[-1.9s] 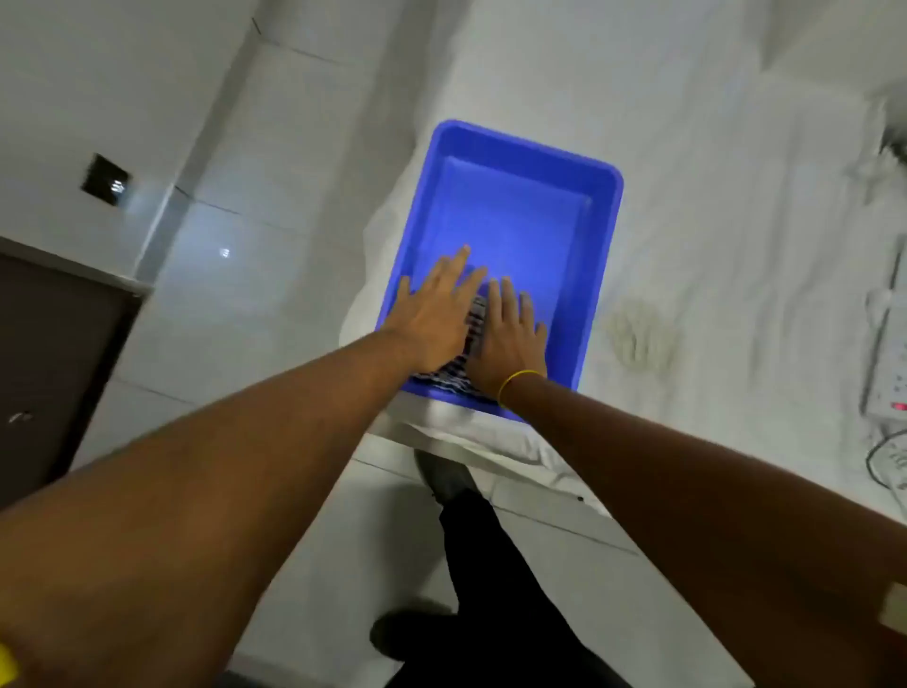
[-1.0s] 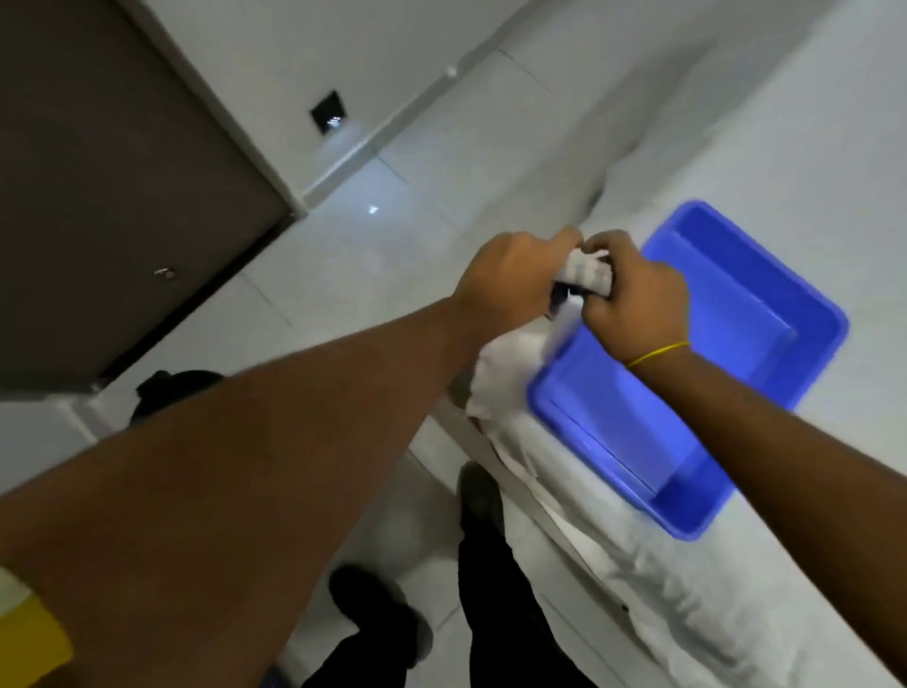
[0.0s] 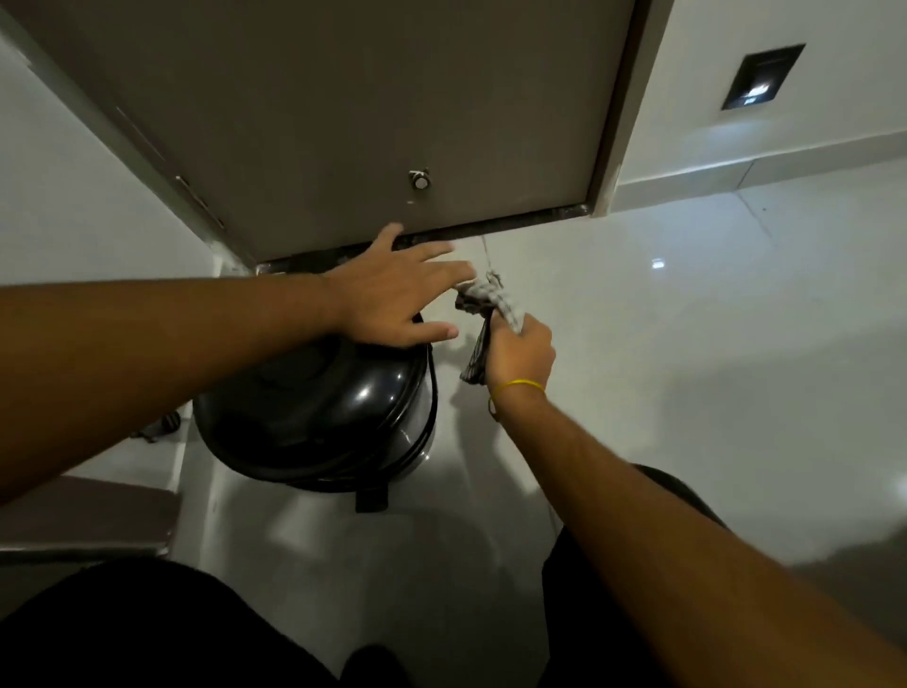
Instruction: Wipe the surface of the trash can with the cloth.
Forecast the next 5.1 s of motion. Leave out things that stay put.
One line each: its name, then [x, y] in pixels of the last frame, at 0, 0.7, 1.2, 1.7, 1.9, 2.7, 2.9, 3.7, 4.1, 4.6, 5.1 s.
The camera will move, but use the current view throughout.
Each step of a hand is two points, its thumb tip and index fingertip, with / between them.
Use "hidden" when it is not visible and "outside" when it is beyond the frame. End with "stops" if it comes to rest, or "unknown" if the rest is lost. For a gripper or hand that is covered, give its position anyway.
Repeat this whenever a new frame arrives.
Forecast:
checked cloth: [486, 312] [454, 322] [389, 302] [381, 294] [359, 300] [382, 314] [430, 318] [445, 326] [366, 316] [455, 341] [360, 329]
grey pedal trash can with black lid: [319, 393] [311, 397] [300, 377] [301, 375] [304, 377] [301, 395] [304, 401] [336, 400] [320, 403] [329, 416] [325, 431]
left hand: [457, 331]/[471, 270] [421, 364]/[406, 340] [321, 277]/[325, 268] [294, 244]/[308, 247] [286, 242]/[304, 225] [257, 294]/[269, 289] [292, 312]/[299, 297] [377, 395]/[386, 361] [304, 298]/[313, 262] [344, 362]/[353, 334] [332, 394]/[342, 355]
right hand: [504, 317]/[492, 330] [466, 319]/[457, 326] [394, 329]/[380, 320] [398, 327]/[379, 339] [351, 341]/[323, 345] [386, 333]/[383, 309] [421, 330]/[420, 319] [440, 325]/[433, 335] [365, 344]/[364, 304] [445, 337]/[447, 347] [364, 352]/[346, 326]

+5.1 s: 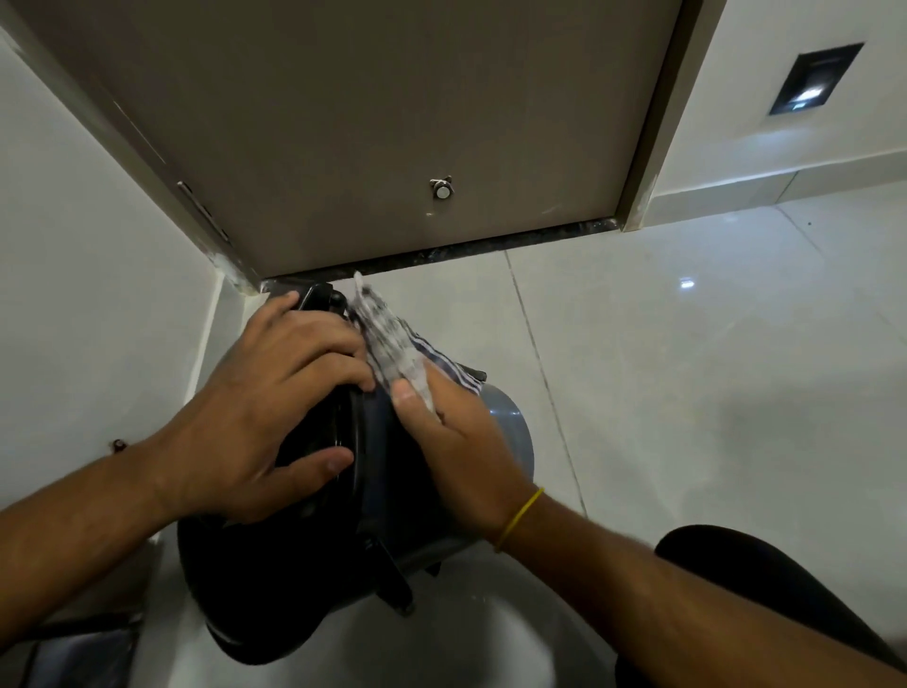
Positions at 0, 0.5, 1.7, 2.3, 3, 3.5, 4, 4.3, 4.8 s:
checked cloth: [395, 345] [399, 336] [448, 352] [418, 338] [377, 368] [444, 371] [466, 393] [401, 372] [475, 379]
grey pedal trash can with black lid: [350, 475] [351, 486] [375, 485] [379, 525] [365, 539] [371, 525] [354, 518] [362, 523] [376, 520]
left hand: [366, 428]/[374, 377] [377, 480]/[401, 401] [403, 378]/[396, 289] [390, 473]/[419, 387] [356, 498]/[384, 408] [384, 448]/[399, 342] [348, 436]/[348, 313] [354, 449]/[354, 320] [398, 437]/[388, 321]
right hand: [402, 374]/[376, 341] [399, 372]/[374, 355] [457, 362]/[436, 347] [444, 362]/[420, 388] [386, 402]/[365, 401] [438, 386]/[418, 373] [463, 416]/[466, 458] [405, 394]/[395, 409] [463, 388]/[460, 440]

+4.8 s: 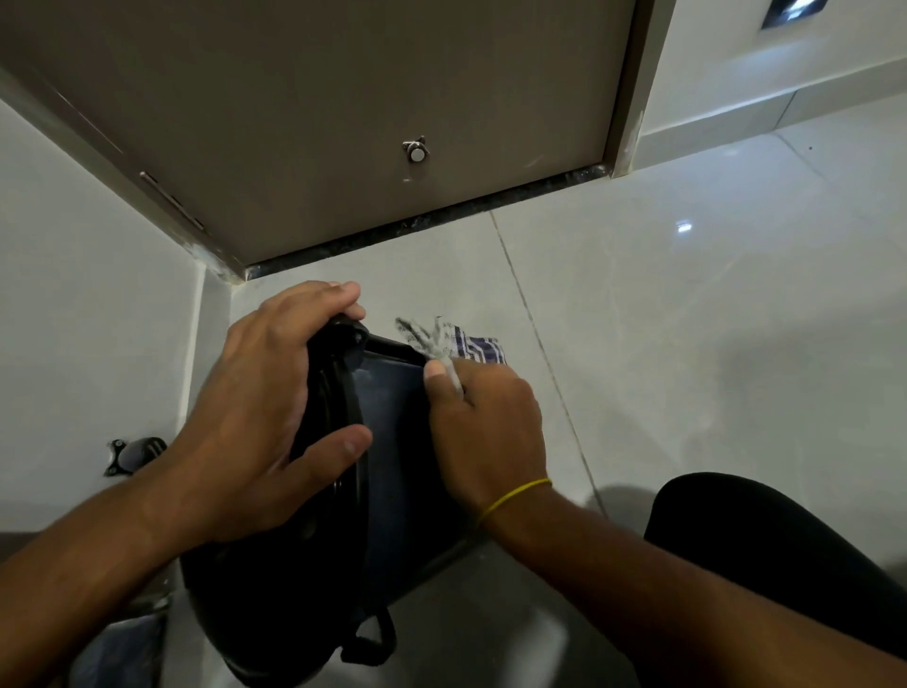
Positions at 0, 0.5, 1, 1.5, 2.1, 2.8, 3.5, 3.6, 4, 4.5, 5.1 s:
checked cloth: [451, 346] [473, 352] [388, 350] [384, 417] [399, 467] [436, 351] [455, 353] [445, 353] [483, 378] [398, 361] [398, 358]
grey pedal trash can with black lid: [351, 496] [351, 490] [343, 489] [335, 463] [344, 467] [352, 484] [372, 476] [372, 488] [359, 495] [357, 487] [362, 489]
left hand: [366, 412]/[348, 294] [358, 419]/[343, 304] [334, 400]/[333, 269] [288, 340]/[316, 274] [300, 362]/[291, 269] [339, 374]/[326, 283] [363, 381]/[349, 287] [360, 395]/[347, 295] [319, 412]/[322, 302] [349, 390]/[348, 295] [348, 386]/[344, 294]
right hand: [438, 356]/[441, 409] [492, 364]/[499, 390] [361, 393]/[345, 378] [332, 527]/[329, 430] [350, 585]/[342, 489] [463, 352]/[445, 373] [453, 360]/[467, 397] [431, 362]/[452, 410] [493, 392]/[501, 418] [373, 369]/[389, 409] [380, 377]/[391, 416]

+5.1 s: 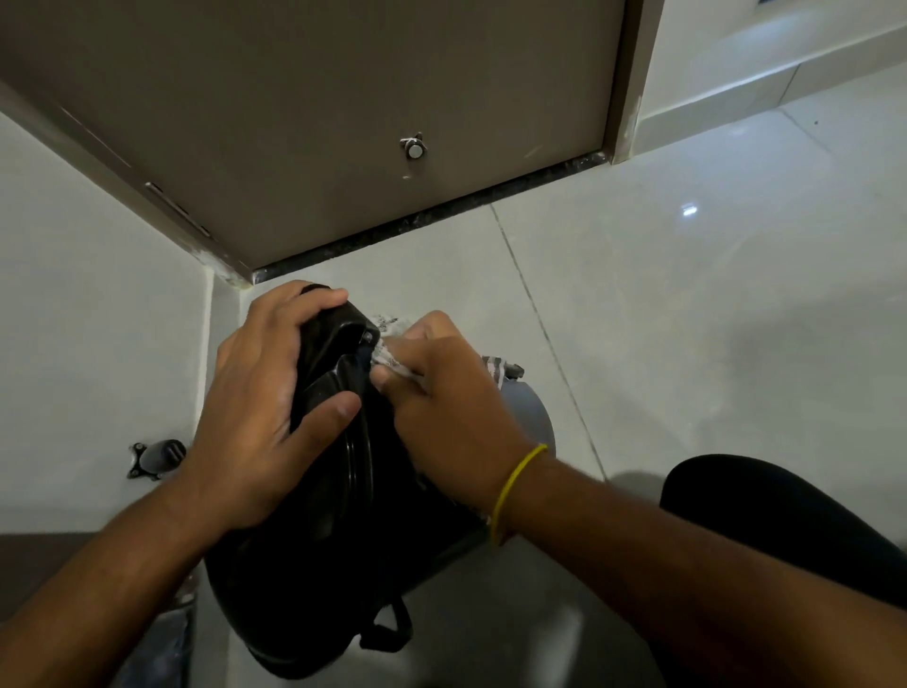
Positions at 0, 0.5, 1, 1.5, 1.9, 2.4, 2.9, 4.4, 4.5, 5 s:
checked cloth: [400, 352] [440, 354] [417, 362] [380, 437] [457, 377] [405, 361] [466, 386] [452, 411] [400, 389] [466, 447]
grey pedal trash can with black lid: [368, 479] [373, 488] [368, 490] [357, 496] [357, 507] [384, 522] [381, 530] [419, 550] [411, 559] [431, 564]
left hand: [350, 380]/[343, 291] [356, 391]/[337, 291] [343, 393]/[343, 299] [288, 423]/[288, 334] [310, 425]/[316, 334] [360, 480]/[359, 349] [274, 543]/[285, 407] [376, 482]/[402, 408] [368, 484]/[395, 412] [383, 545]/[424, 462]
right hand: [383, 372]/[395, 408] [426, 361]/[428, 391] [419, 384]/[420, 398] [355, 515]/[347, 498] [467, 387]/[466, 417] [403, 367]/[394, 405] [480, 385]/[484, 411] [447, 404]/[437, 417] [412, 395]/[400, 425] [462, 452]/[462, 461]

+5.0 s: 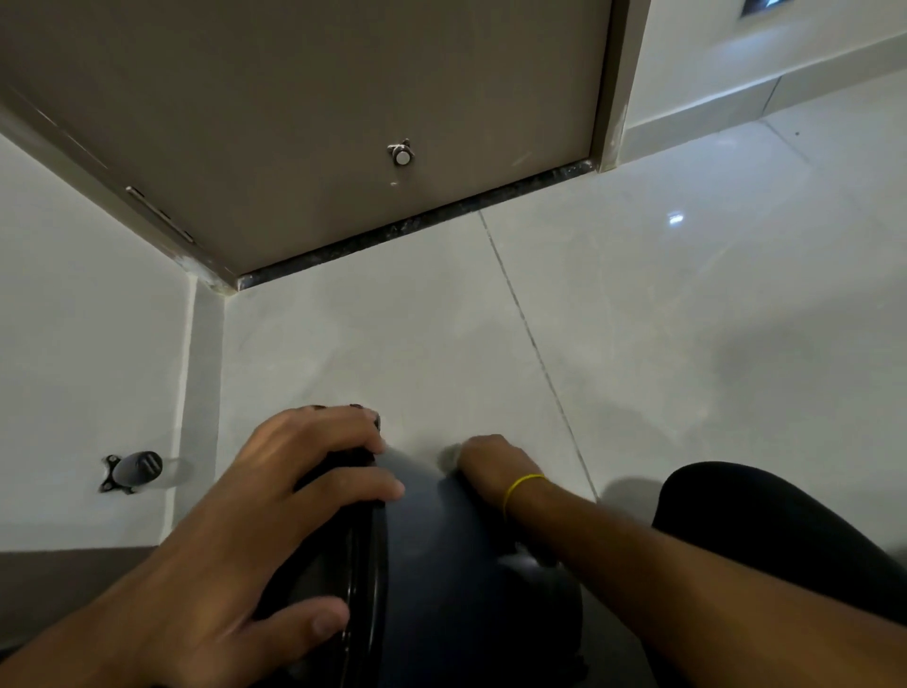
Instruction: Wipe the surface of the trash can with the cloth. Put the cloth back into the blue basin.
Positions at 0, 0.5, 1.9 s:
grey pedal trash can with black lid: [411, 582] [400, 579] [384, 245]
left hand: [355, 567]/[402, 477] [346, 554]/[359, 493] outside

